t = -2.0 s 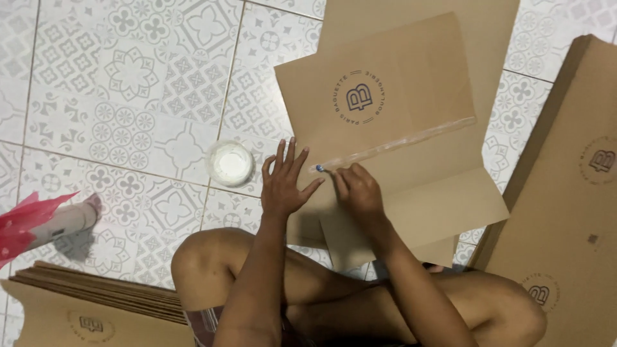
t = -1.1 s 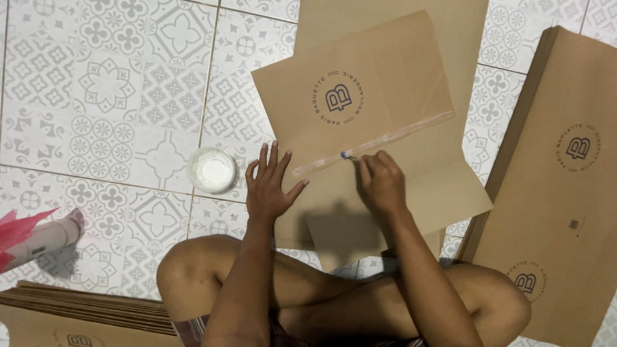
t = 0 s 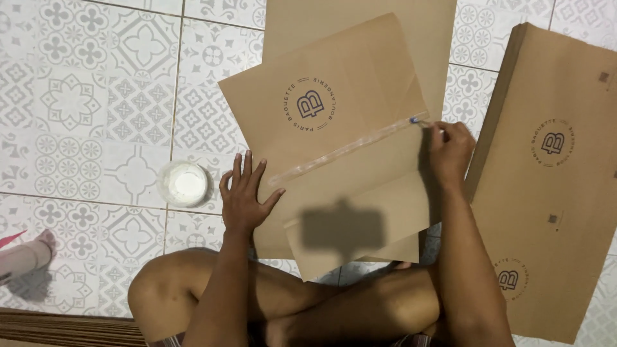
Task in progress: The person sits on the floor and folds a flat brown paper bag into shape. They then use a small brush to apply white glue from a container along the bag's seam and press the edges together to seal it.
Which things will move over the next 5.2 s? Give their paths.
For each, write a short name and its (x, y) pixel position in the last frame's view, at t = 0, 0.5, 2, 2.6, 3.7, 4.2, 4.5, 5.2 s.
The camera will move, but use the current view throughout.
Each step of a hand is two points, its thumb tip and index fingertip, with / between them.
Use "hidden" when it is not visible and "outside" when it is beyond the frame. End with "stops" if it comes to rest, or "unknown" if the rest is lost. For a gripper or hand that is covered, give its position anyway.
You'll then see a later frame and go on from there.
small blue-tipped glue brush: (423, 122) (432, 115) (323, 171) (275, 185) (284, 180) (279, 186) (339, 158) (437, 114)
right hand: (434, 125)/(435, 125) (441, 120)/(442, 118) (327, 171)/(330, 174) (277, 186)/(281, 187) (286, 183)/(290, 185) (280, 187)/(285, 189) (342, 158)/(345, 160) (449, 116)/(451, 117)

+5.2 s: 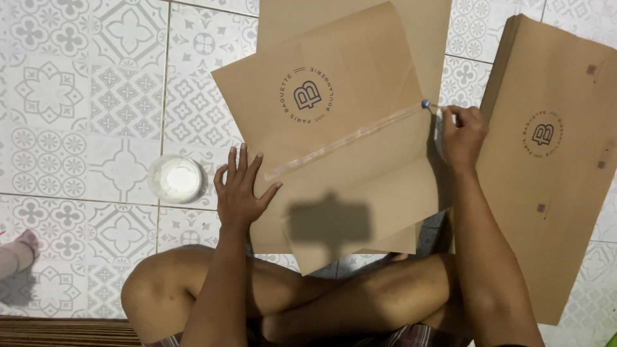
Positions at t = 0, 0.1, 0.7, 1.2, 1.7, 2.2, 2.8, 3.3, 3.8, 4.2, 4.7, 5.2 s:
small blue-tipped glue brush: (434, 106) (445, 99) (198, 170) (194, 175) stops
brown paper bag with logo: (333, 138) (333, 139) (339, 138) (336, 138) (335, 146) (345, 157) (341, 144) (338, 140) (335, 132) stops
left hand: (282, 183)/(261, 155) (282, 184)/(261, 155) (264, 182)/(251, 158) (271, 175)/(244, 151) (258, 210)/(247, 192) (243, 201)/(248, 194) (247, 198)/(240, 190) (258, 179)/(245, 158) (255, 169)/(241, 153) (253, 164)/(242, 152) stops
right hand: (446, 109)/(448, 110) (456, 104)/(458, 106) (204, 172)/(203, 169) (385, 172)/(395, 156) (431, 187)/(438, 166) (433, 234)/(424, 217) (402, 193)/(420, 187) (392, 183)/(421, 159) (398, 169)/(422, 155) (407, 165)/(423, 155) stops

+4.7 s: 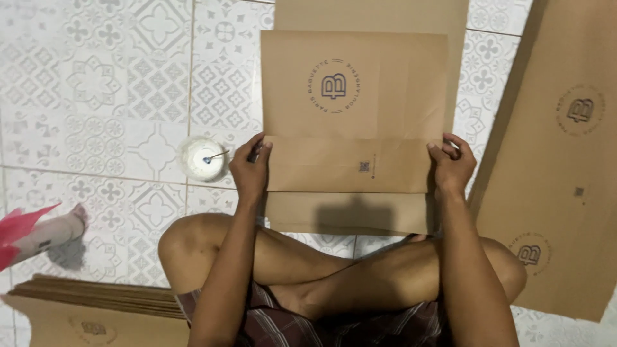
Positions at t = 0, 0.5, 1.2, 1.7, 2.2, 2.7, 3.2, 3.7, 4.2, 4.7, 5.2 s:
right hand: (431, 146)/(445, 135) (431, 145)/(444, 135) (432, 144)/(443, 138) (432, 144)/(446, 135) (339, 174)/(348, 144) (341, 171)/(351, 141) (348, 160)/(360, 135) (276, 174)/(278, 146) (273, 177)/(274, 148) (334, 178)/(339, 145) (370, 170)/(386, 135)

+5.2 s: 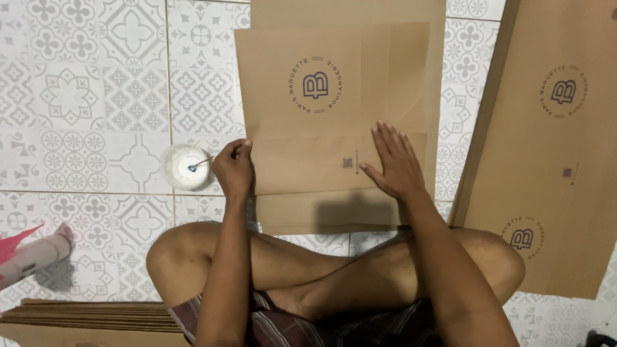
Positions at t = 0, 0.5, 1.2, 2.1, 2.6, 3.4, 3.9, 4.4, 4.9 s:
left hand: (247, 143)/(246, 143) (249, 142)/(246, 140) (251, 143)/(247, 138) (250, 144)/(247, 140) (248, 143)/(245, 139) (245, 142)/(240, 135) (320, 168)/(321, 143) (303, 172)/(294, 142) (277, 164)/(251, 141)
right hand: (359, 166)/(373, 129) (420, 133)/(443, 121) (420, 136)/(429, 130) (425, 134)/(429, 132) (415, 135)/(420, 135) (414, 138)/(421, 136) (320, 166)/(322, 141) (333, 174)/(340, 140) (388, 156)/(412, 134)

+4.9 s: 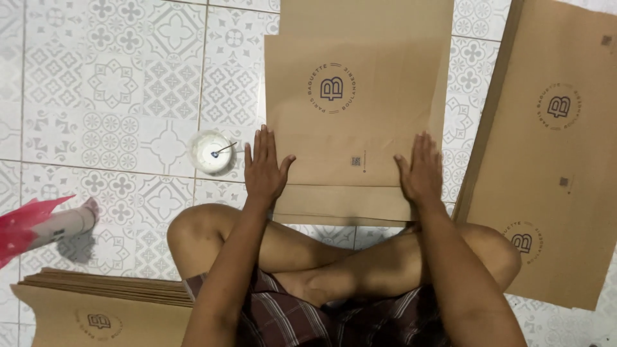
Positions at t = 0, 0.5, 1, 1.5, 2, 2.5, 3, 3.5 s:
brown paper bag with logo: (350, 112) (350, 115) (350, 114) (351, 113) (366, 122) (360, 122) (351, 123) (340, 203)
left hand: (294, 153)/(272, 132) (335, 210)/(328, 180) (331, 218)/(314, 184) (301, 208)/(279, 181) (282, 188)/(265, 178) (287, 188)/(274, 178) (262, 174)/(254, 168) (274, 191)/(283, 176)
right hand: (396, 154)/(418, 136) (360, 180)/(367, 156) (349, 220)/(359, 183) (392, 218)/(413, 180) (411, 199)/(452, 183) (429, 176)/(448, 167) (416, 191)/(432, 173) (343, 308)/(343, 282)

